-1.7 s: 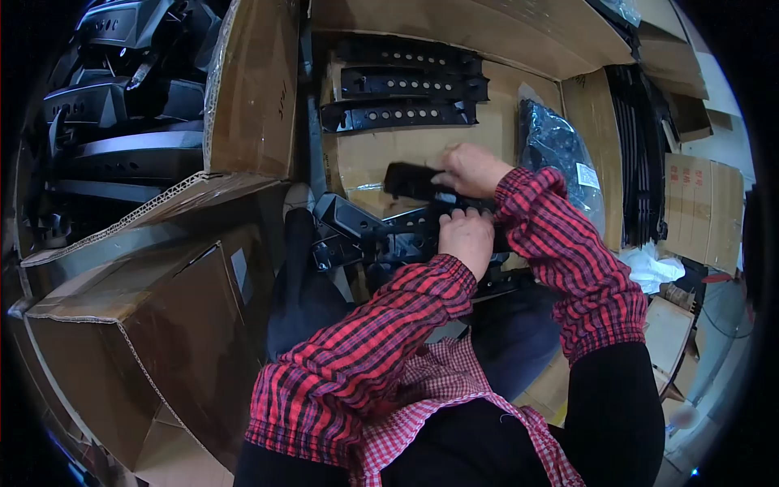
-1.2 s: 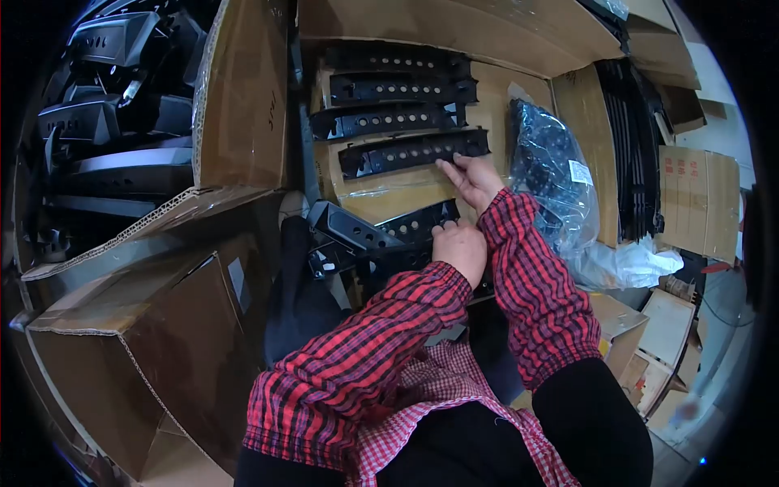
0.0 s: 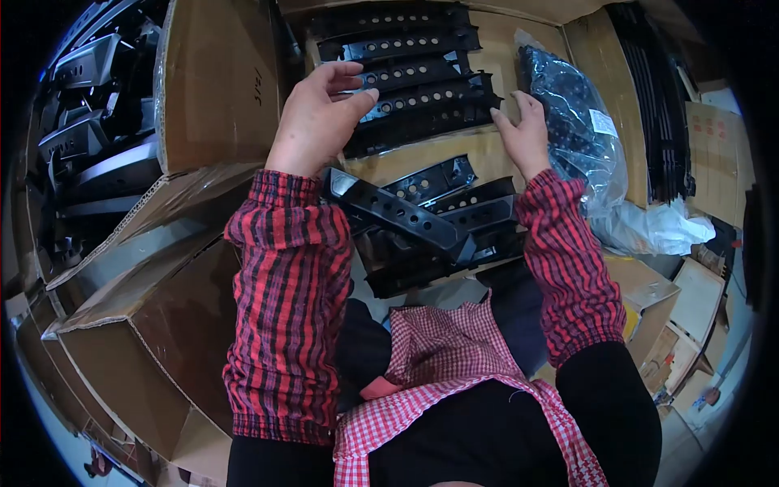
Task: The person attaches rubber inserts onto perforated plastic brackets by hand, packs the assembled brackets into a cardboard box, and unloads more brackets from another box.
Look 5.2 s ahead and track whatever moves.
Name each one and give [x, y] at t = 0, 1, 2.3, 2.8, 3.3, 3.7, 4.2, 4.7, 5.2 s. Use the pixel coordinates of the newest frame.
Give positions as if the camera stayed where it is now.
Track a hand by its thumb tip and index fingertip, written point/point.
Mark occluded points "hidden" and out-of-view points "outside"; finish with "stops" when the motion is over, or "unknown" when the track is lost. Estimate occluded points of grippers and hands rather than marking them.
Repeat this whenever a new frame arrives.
black perforated plastic bracket: [420, 186] [415, 160] [397, 156] [414, 154] stops
black perforated plastic bracket: [397, 215] [397, 215] hidden [394, 219] [490, 163] [431, 205] [444, 197] [444, 197] [436, 202]
black perforated plastic bracket: [456, 222] [456, 222] [450, 248] [447, 253] [450, 274] [450, 281] [472, 281] [471, 282] [462, 271]
left hand: [374, 93]/[356, 70] [337, 174]/[306, 146] [466, 273]/[458, 224] [462, 279]/[456, 240] [465, 279]/[468, 236] [463, 280]/[467, 238] [459, 270]/[460, 227] [443, 270]/[430, 226] [453, 273]/[451, 250]
right hand: [494, 110]/[516, 93] [484, 125]/[484, 115] [420, 163]/[404, 146] [402, 199]/[380, 188] [496, 167]/[493, 169] [465, 190]/[458, 167] [532, 235]/[529, 206] [517, 245]/[498, 211] [495, 183]/[472, 169]

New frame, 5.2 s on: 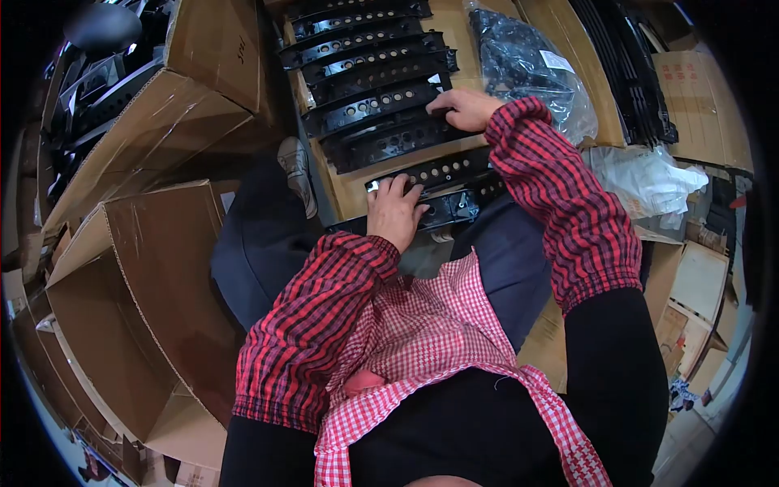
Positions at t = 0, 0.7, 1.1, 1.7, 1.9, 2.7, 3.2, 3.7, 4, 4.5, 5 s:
black perforated plastic bracket: [432, 174] [423, 184] [421, 182] [437, 179] [435, 182] [457, 189] [429, 186] [426, 185] [420, 179] [428, 182] [424, 212]
black perforated plastic bracket: hidden hidden hidden hidden hidden [433, 249] [331, 145] [315, 155] [308, 155] [302, 156] [308, 154]
black perforated plastic bracket: [420, 214] [419, 236] [424, 259] [373, 245] [370, 249] [449, 330] [267, 168] [265, 180] [255, 179] [256, 182] [265, 178]
left hand: [422, 209]/[417, 185] [428, 214]/[436, 201] [432, 228]/[432, 217] [347, 167]/[366, 173] [347, 172]/[362, 178] [435, 209]/[428, 184] [228, 111]/[252, 90] [230, 123]/[249, 105] [222, 126]/[239, 107] stops
right hand: [452, 115]/[429, 108] [465, 172]/[457, 166] [454, 165]/[442, 156] [468, 201]/[460, 190] [458, 202]/[456, 195] [446, 199]/[440, 187] [414, 192]/[406, 179] [407, 188]/[402, 180] [407, 177]/[398, 163] [422, 174]/[425, 153] [439, 227]/[429, 192]

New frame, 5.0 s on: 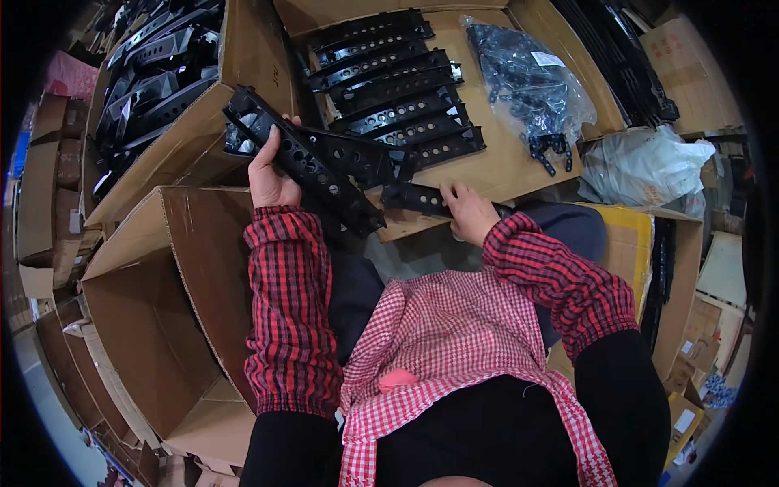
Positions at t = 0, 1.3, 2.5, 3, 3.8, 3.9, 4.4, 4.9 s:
black perforated plastic bracket: [443, 203] [423, 177] [381, 147] [381, 147] [435, 175] stops
black perforated plastic bracket: [338, 153] [323, 137] [313, 141] [326, 139] [330, 135] [330, 132] [335, 133] [400, 186]
black perforated plastic bracket: [304, 161] [295, 149] [273, 149] [274, 146] [289, 142] [290, 141] [294, 144] [368, 189]
left hand: [271, 130]/[281, 117] [255, 118]/[264, 105] [247, 125]/[241, 100] [245, 120]/[242, 97] [262, 115]/[260, 94] [263, 111]/[263, 93] [262, 110]/[272, 90] [352, 147]/[364, 131]
right hand: [459, 221]/[448, 189] [426, 180]/[419, 170] [303, 107]/[300, 96] [436, 64]/[444, 55] [424, 223]/[408, 187] [423, 215]/[409, 181] [423, 204]/[408, 175] [432, 195]/[424, 170]

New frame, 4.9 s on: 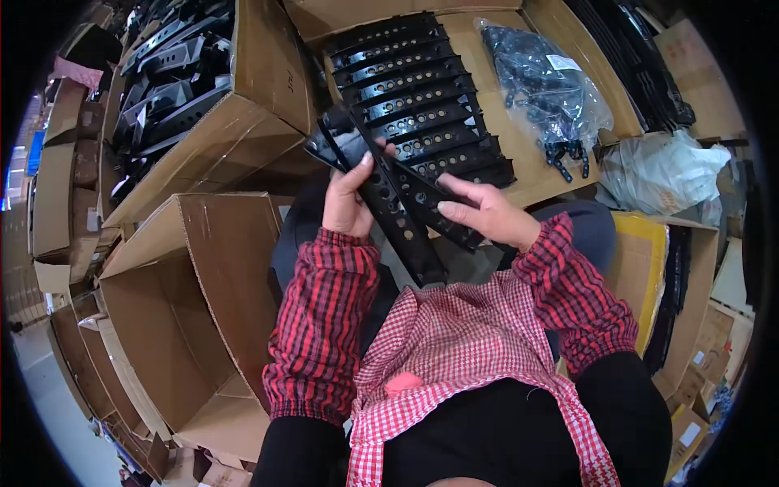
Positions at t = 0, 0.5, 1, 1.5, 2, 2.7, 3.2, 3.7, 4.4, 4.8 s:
black perforated plastic bracket: [414, 195] [458, 248] [451, 216] [456, 211] stops
black perforated plastic bracket: [382, 197] [420, 272] [421, 251] [415, 219] [479, 52] stops
bunch of black rubber inserts: hidden hidden hidden hidden hidden hidden hidden [581, 132] [614, 143] [534, 61]
left hand: [365, 157]/[377, 140] [407, 250]/[425, 250] [397, 240]/[413, 238] [389, 211]/[409, 203] [417, 107]/[420, 114] [437, 116]/[438, 118] [453, 115]/[451, 115] [396, 67]/[399, 65] [386, 66]/[392, 68] [494, 109]/[509, 105]
right hand: [444, 206]/[437, 180] [482, 246]/[475, 229] [488, 195]/[484, 179] [481, 246]/[468, 221] [493, 66]/[498, 64] [603, 163]/[596, 155] [552, 132]/[567, 115] [581, 118]/[582, 111] [628, 148]/[626, 144] [546, 60]/[539, 54]

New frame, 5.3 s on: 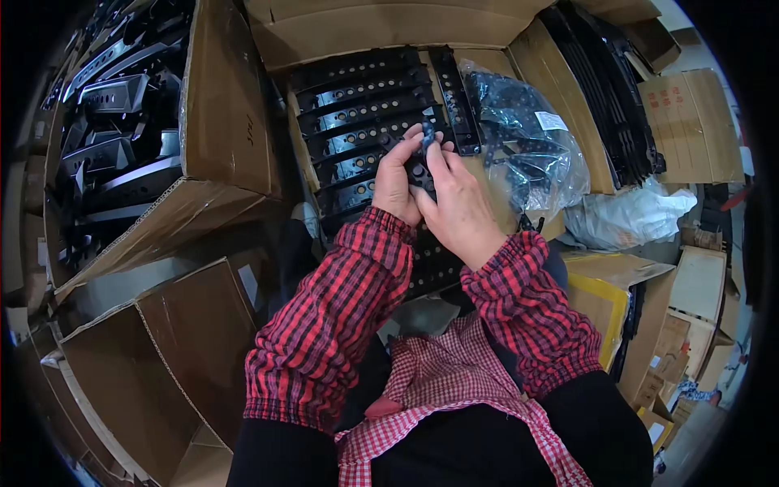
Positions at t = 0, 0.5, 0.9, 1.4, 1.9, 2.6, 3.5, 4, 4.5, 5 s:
bunch of black rubber inserts: [422, 158] [415, 159] [381, 133] [374, 141] [367, 147] [343, 132] [319, 60] [305, 65] [318, 61] [310, 81]
black rubber insert strip: hidden hidden [419, 103] [430, 83] [421, 85] [379, 93] [356, 57] [353, 63] [357, 64] [349, 67]
left hand: [418, 133]/[422, 124] [417, 120]/[411, 110] [403, 101]/[381, 86] [391, 98]/[384, 107] [375, 93]/[382, 101] [350, 75]/[371, 86] [330, 60]/[323, 61] [312, 65]/[307, 59] [329, 62]/[320, 57] [321, 52]/[318, 47]
right hand: [419, 190]/[434, 143] [446, 121]/[439, 115] [422, 85]/[408, 78] [434, 91]/[423, 83] [431, 87]/[419, 80] [399, 104]/[386, 100] [378, 52]/[376, 49] [388, 54]/[380, 49] [395, 64]/[375, 54] [363, 81]/[343, 69]

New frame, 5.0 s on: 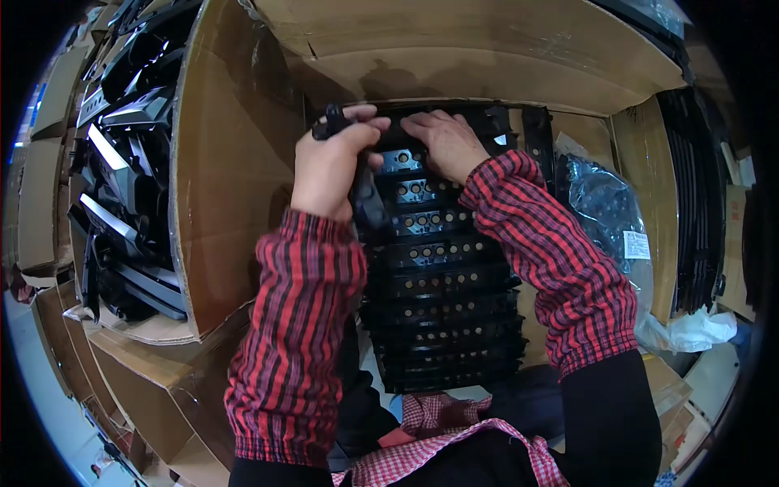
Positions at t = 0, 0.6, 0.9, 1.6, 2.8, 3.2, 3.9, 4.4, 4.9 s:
bunch of black rubber inserts: [359, 177] [418, 284] [416, 304] [387, 302] [404, 296] [374, 301] [378, 271] [376, 216] [361, 136]
black rubber insert strip: hidden hidden hidden [428, 291] [440, 269] [403, 268] [429, 259] [434, 230] [429, 155]
left hand: [376, 134]/[375, 116] [403, 219]/[415, 214] [411, 223]/[419, 224] [359, 216]/[381, 224] [408, 238]/[405, 236] [377, 233]/[383, 241] [436, 284]/[430, 238] [403, 219]/[396, 219] [397, 150]/[376, 142]
right hand: [435, 149]/[411, 126] [483, 294]/[473, 260] [435, 344]/[416, 309] [438, 313]/[430, 295] [451, 314]/[449, 266] [427, 274]/[414, 256] [466, 264]/[446, 248] [467, 236]/[459, 223] [456, 147]/[459, 137]

